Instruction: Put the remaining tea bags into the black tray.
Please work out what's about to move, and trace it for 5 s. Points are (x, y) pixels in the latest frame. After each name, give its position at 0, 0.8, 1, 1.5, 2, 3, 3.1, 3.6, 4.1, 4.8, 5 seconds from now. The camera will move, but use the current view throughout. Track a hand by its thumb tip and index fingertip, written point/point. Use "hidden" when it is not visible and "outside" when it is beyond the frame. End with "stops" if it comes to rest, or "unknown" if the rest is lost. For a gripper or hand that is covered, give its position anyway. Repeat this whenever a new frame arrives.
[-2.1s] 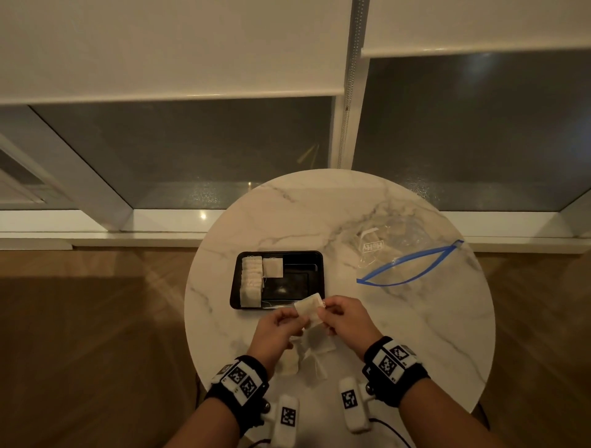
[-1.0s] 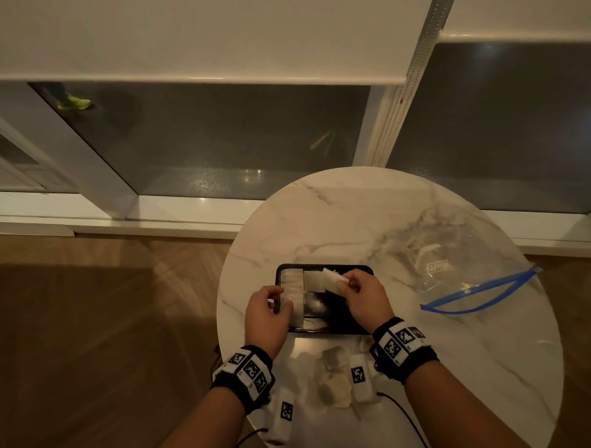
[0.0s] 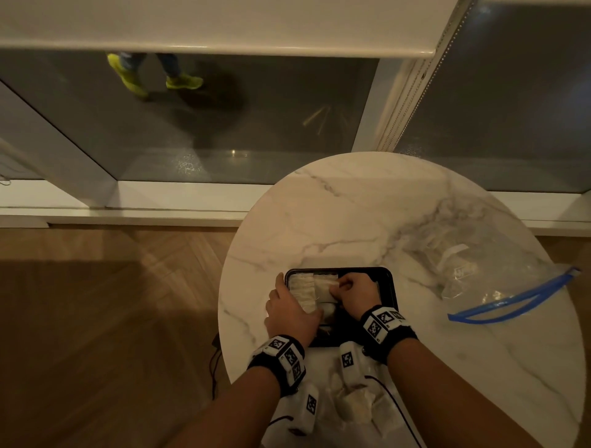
white tea bag: hidden hidden hidden (395, 380) (392, 374) (391, 362) (382, 351) (359, 325) (330, 300) stops
left hand: (322, 309)/(279, 276) (320, 305)/(276, 278) (321, 317)/(278, 288) (353, 386)/(345, 378) (366, 416)/(337, 371) (383, 370)/(385, 363) (371, 361)/(373, 356) (320, 335)/(318, 329) (305, 325)/(285, 294) (305, 322)/(279, 289) (312, 319)/(276, 285)
right hand: (331, 290)/(335, 290) (355, 285)/(361, 276) (376, 299)/(382, 288) (406, 369)/(412, 365) (393, 384)/(407, 378) (395, 352)/(391, 349) (391, 347)/(385, 340) (367, 322)/(369, 325) (340, 290)/(331, 293) (341, 284)/(339, 277) (344, 289)/(350, 286)

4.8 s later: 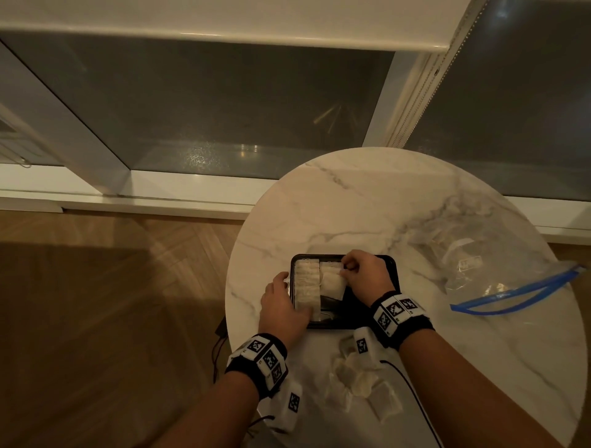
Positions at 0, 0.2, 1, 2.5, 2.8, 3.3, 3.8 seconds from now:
white tea bag: (385, 401) (385, 401) (385, 401) (392, 404) (399, 395) (407, 372) (388, 337)
white tea bag: hidden hidden hidden (364, 447) (339, 406) (321, 398) (321, 398)
left hand: (309, 306)/(284, 273) (316, 303)/(282, 269) (322, 301)/(283, 266) (329, 395)/(324, 403) (316, 369)/(297, 349) (370, 410)/(373, 373) (338, 407)/(335, 366)
right hand: (345, 271)/(344, 265) (348, 277)/(354, 274) (345, 278)/(349, 275) (393, 408)/(405, 409) (402, 405)/(411, 384) (415, 377)/(415, 370) (397, 333)/(399, 329)

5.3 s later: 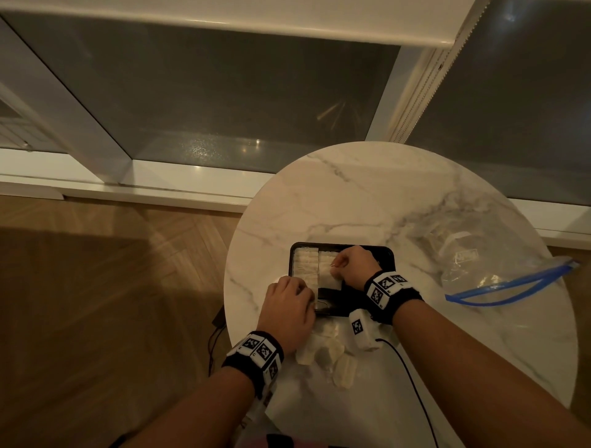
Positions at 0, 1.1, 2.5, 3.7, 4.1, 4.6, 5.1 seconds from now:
white tea bag: hidden hidden (292, 353) (301, 381) (313, 383) (313, 368) (309, 365)
white tea bag: hidden hidden hidden hidden hidden (371, 332) (362, 340)
left hand: (311, 304)/(310, 303) (334, 301)/(332, 297) (288, 340)/(272, 324) (299, 346)/(285, 341) (314, 348)/(305, 339) (308, 343)/(308, 339) (302, 339)/(304, 334)
right hand: (332, 271)/(333, 270) (349, 267)/(346, 257) (373, 363)/(363, 345) (363, 367)/(371, 339) (360, 345)/(368, 328) (345, 368)/(359, 346) (354, 359)/(361, 357)

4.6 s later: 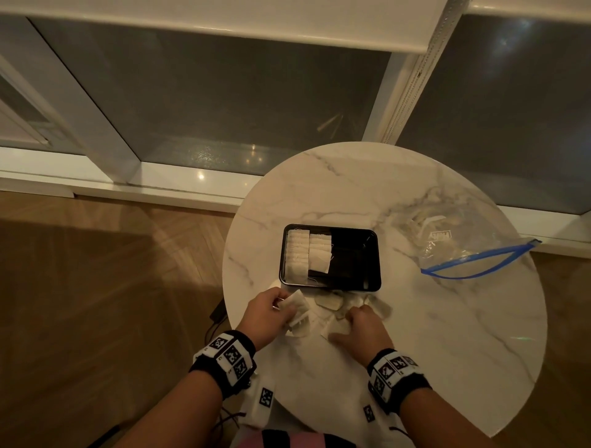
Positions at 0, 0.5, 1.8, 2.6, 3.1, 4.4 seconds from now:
white tea bag: (295, 306) (292, 303) (289, 264) (290, 264) (314, 280) (283, 266)
white tea bag: (355, 305) (346, 311) (314, 256) (307, 245) (330, 260) (320, 265)
left hand: (295, 306)/(295, 303) (290, 302)/(293, 299) (296, 243)/(304, 261) (298, 247)/(294, 258) (322, 260)/(322, 269) (278, 263)/(277, 260)
right hand: (330, 336)/(344, 319) (338, 328)/(345, 326) (321, 252)/(319, 250) (351, 292)/(349, 302) (335, 262)/(332, 258) (328, 272)/(334, 271)

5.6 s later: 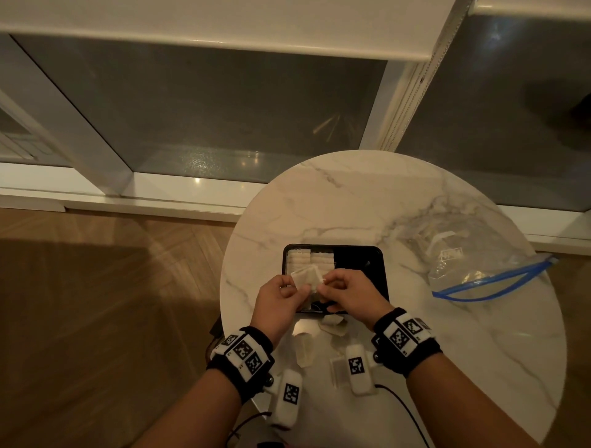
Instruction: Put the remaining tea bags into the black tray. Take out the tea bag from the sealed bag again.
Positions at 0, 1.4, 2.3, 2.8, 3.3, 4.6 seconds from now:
white tea bag: (307, 278) (321, 292) (322, 301) stops
clear zip bag with blue seal: (476, 257) (476, 257) (476, 257) (476, 257) (476, 257) (472, 269)
left hand: (307, 286)/(301, 286) (327, 309)/(322, 313) (328, 337)/(332, 330) (336, 352)/(345, 322) (346, 361)/(347, 335) (436, 294)/(437, 275)
right hand: (318, 287)/(320, 285) (335, 291)/(332, 284) (349, 282)/(345, 277) (404, 326)/(401, 315) (388, 342)/(381, 332) (478, 310)/(468, 310)

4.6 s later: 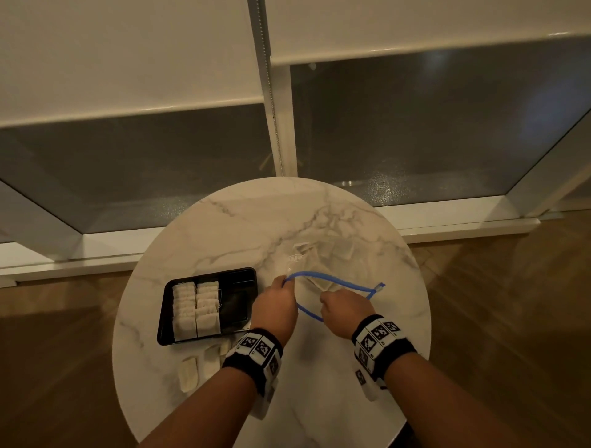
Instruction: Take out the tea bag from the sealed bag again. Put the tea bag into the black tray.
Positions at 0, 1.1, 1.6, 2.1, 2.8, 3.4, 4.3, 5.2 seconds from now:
clear zip bag with blue seal: (328, 268) hidden hidden (330, 268) (313, 258) (313, 259) (306, 265) (306, 265)
bunch of white tea bags: hidden hidden hidden (344, 273) (326, 292) (337, 321) (240, 358) (157, 375)

